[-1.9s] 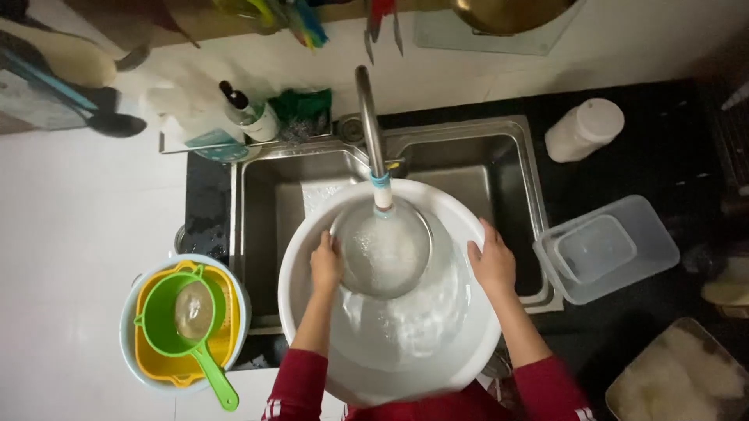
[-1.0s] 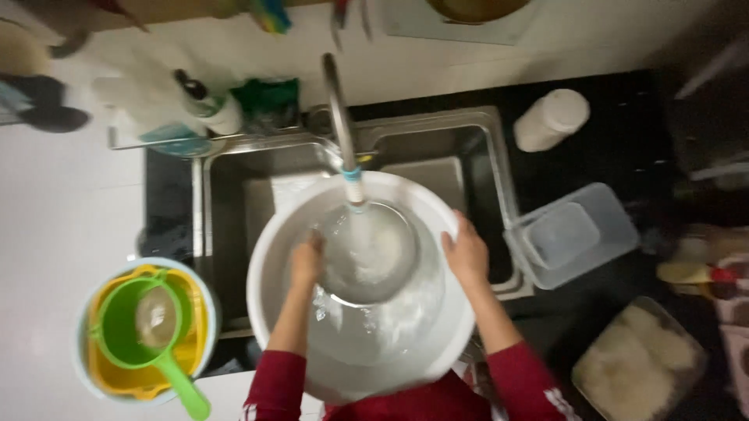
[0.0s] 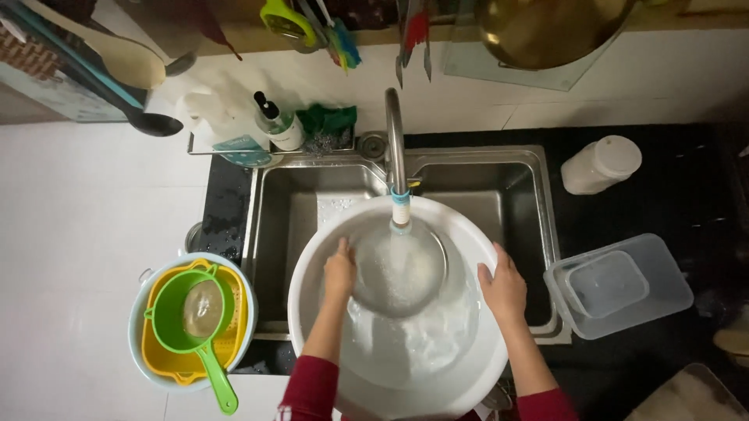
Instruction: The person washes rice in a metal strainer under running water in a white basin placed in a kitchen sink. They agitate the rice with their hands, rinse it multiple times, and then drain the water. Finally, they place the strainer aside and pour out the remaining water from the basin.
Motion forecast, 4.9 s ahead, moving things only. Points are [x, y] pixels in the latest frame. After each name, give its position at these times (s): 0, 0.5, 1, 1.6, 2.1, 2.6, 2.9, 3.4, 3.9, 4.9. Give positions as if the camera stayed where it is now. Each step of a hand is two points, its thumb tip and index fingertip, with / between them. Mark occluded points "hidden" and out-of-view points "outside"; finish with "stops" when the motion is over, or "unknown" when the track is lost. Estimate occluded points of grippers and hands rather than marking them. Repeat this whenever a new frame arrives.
round metal mesh strainer with rice: [397, 268] [402, 267] [397, 256] [396, 263] [387, 256] [389, 266] [390, 259] [392, 266] [392, 261] [393, 271]

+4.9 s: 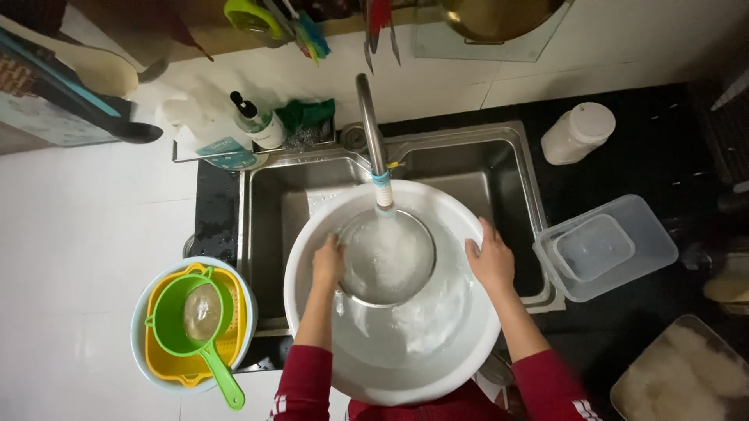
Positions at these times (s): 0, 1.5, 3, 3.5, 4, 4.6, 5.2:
round metal mesh strainer with rice: [385, 256] [385, 254] [379, 246] [376, 244] [383, 251] stops

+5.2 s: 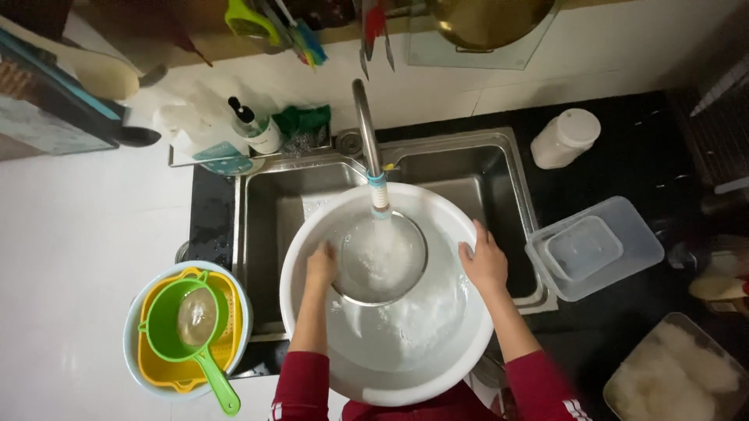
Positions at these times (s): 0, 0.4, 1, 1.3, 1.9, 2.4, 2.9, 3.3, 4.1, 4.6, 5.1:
round metal mesh strainer with rice: [377, 257] [377, 253] [386, 265] [382, 250] [386, 261] [389, 253] [395, 269] [388, 257] [391, 270] [384, 272] [381, 269]
left hand: [331, 249]/[331, 249] [331, 251]/[328, 243] [342, 255]/[335, 246] [340, 254]/[334, 246] [342, 252]/[338, 247] [346, 252]/[343, 249] [351, 258]/[347, 255] [345, 255]/[337, 247] [345, 263]/[342, 257] [336, 262]/[331, 256] [334, 256]/[333, 254]

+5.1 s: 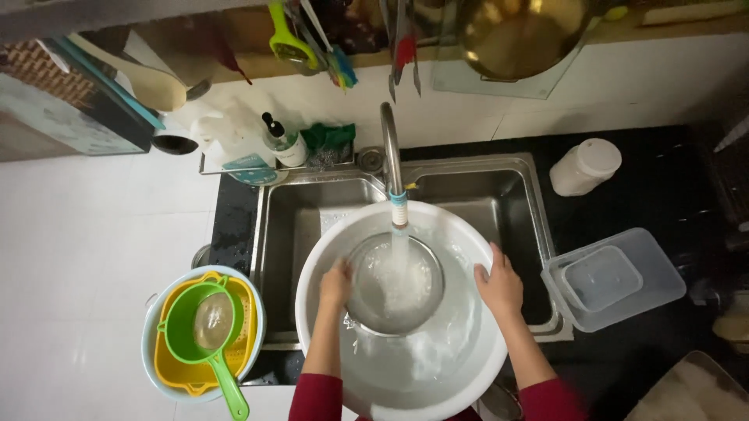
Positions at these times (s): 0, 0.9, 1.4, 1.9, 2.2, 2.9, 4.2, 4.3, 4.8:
round metal mesh strainer with rice: [393, 284] [404, 281] [410, 282] [408, 274] [403, 290] [400, 270] [397, 267] [391, 269] [390, 271]
left hand: [348, 268]/[347, 265] [359, 281]/[350, 262] [365, 270]/[361, 261] [363, 265]/[361, 260] [364, 268]/[356, 262] [360, 284]/[355, 288] [395, 291]/[390, 270] [419, 279]/[422, 272] [385, 285]/[388, 265]
right hand: [477, 266]/[494, 246] [477, 267]/[493, 246] [477, 267]/[493, 247] [477, 267]/[494, 248] [478, 266]/[494, 247] [415, 301]/[428, 287] [430, 284]/[430, 282] [425, 287]/[425, 286] [425, 293]/[427, 288]

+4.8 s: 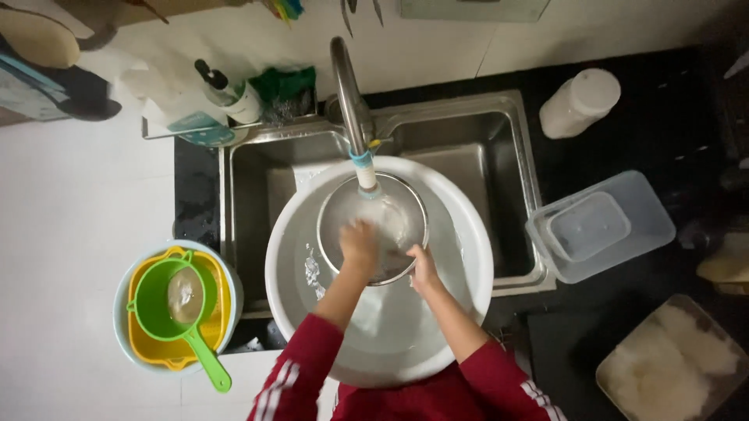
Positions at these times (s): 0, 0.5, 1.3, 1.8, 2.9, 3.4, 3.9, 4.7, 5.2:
left hand: [366, 246]/[368, 224] [396, 239]/[397, 211] [394, 255]/[386, 242] [383, 238]/[382, 227] [373, 240]/[371, 225] [381, 242]/[379, 228] [376, 232]/[373, 223] [375, 254]/[372, 243] [393, 252]/[397, 240]
right hand: [409, 250]/[412, 244] [407, 247]/[407, 241] [411, 239]/[407, 244] [405, 248]/[407, 242] [423, 223]/[422, 237] [418, 224]/[414, 237] [410, 223]/[415, 239] [420, 224]/[418, 236] [414, 224]/[415, 235]

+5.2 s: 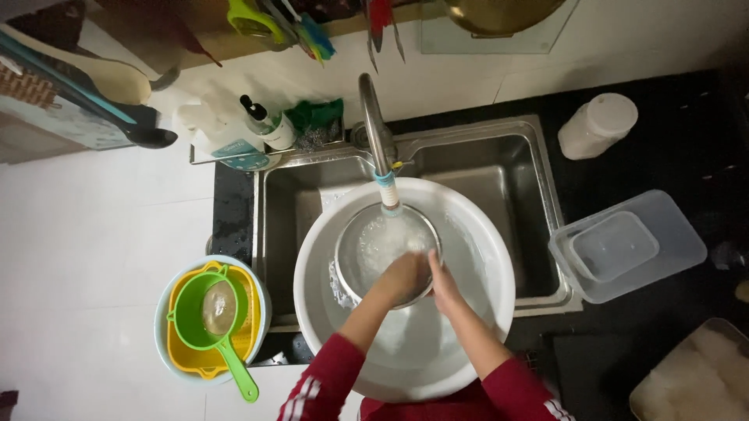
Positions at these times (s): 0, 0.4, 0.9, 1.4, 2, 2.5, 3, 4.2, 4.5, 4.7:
round metal mesh strainer with rice: [389, 256] [385, 258] [395, 250] [394, 250] [390, 254] [396, 248] [393, 249] [399, 237] [393, 242] [391, 243]
left hand: [411, 271]/[414, 259] [408, 253]/[412, 248] [386, 248]/[386, 240] [391, 269]/[390, 255] [392, 256]/[391, 246] [410, 259]/[409, 248] [430, 269]/[431, 246] [389, 244]/[386, 234] [401, 236]/[402, 226] [425, 258]/[426, 250]

